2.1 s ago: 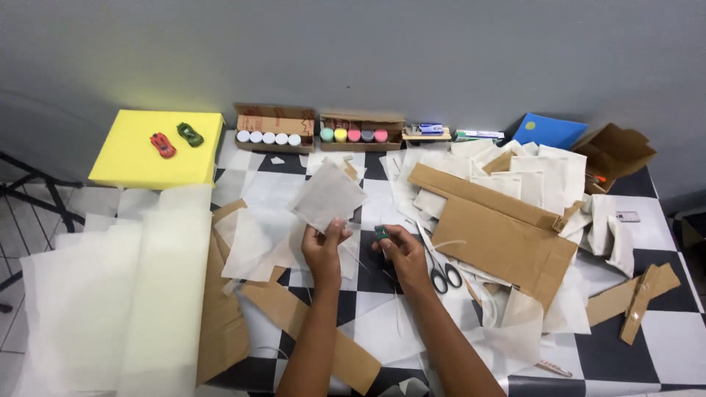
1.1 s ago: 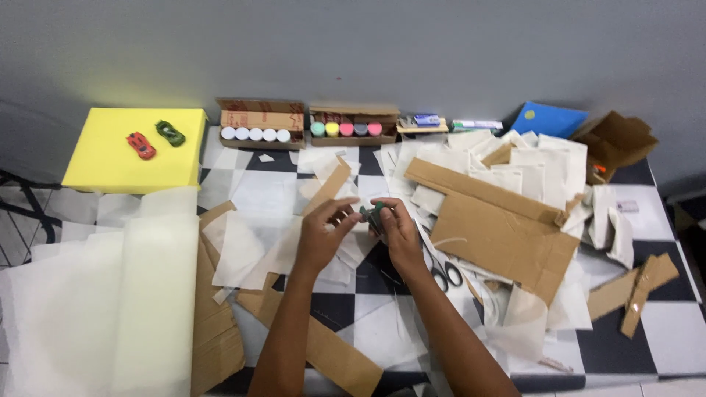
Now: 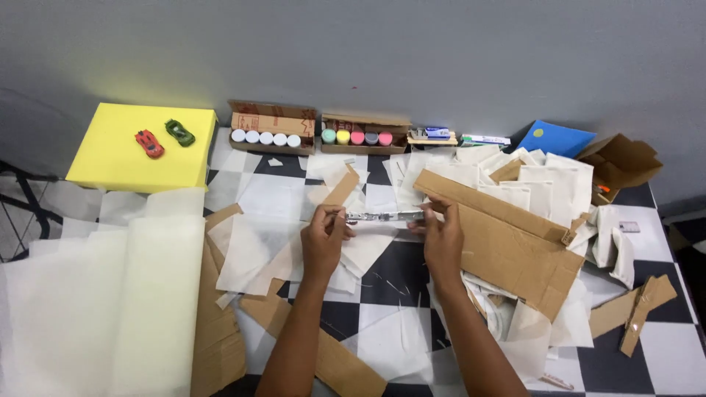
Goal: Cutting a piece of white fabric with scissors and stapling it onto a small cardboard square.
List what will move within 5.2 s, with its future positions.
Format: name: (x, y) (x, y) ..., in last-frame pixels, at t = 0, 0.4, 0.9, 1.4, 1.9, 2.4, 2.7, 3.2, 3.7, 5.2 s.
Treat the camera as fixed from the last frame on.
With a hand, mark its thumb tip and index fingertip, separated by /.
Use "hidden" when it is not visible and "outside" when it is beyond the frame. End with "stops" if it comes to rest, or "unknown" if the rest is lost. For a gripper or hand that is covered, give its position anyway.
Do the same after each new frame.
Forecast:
green and metal stapler: (382, 217) (375, 214) (374, 214) (367, 216) (334, 222) (354, 220) (370, 217) (375, 215) (374, 215) (368, 216)
left hand: (340, 214)/(343, 213) (350, 226)/(345, 207) (347, 223)/(346, 214) stops
right hand: (432, 211)/(431, 199) (404, 221)/(401, 216) (356, 227)/(347, 219) (353, 224)/(344, 219) (348, 219)/(345, 221) (367, 209)/(368, 214) (406, 216)/(403, 219) (431, 163)/(428, 150) (422, 132)/(428, 131) (361, 162)/(359, 162)

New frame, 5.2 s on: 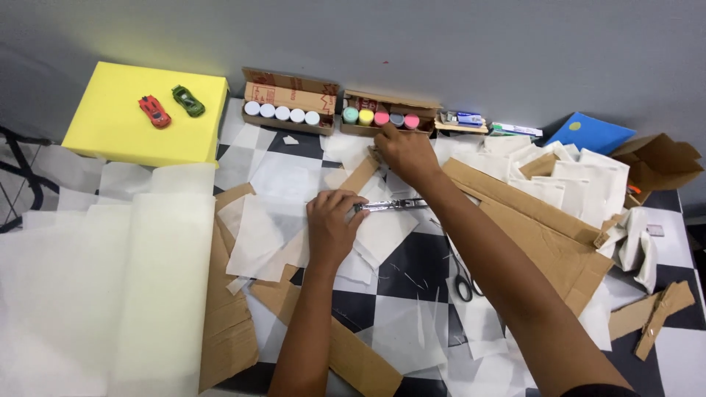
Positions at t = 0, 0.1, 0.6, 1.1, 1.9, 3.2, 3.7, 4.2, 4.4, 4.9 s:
green and metal stapler: (392, 205) (392, 205) (386, 204) (373, 206) (377, 205) (382, 204) (382, 203) (384, 201) stops
small strip of staples: (375, 153) (374, 154) (391, 198) (372, 204) hidden hidden hidden hidden hidden hidden
right hand: (385, 146)/(383, 146) (383, 151)/(385, 143) (382, 198)/(380, 196) (386, 201)/(385, 205) (390, 201)/(388, 200) (389, 204)/(385, 201) (385, 205)/(387, 203) (382, 207)/(390, 204) (378, 212)/(385, 203) (372, 228)/(376, 202)

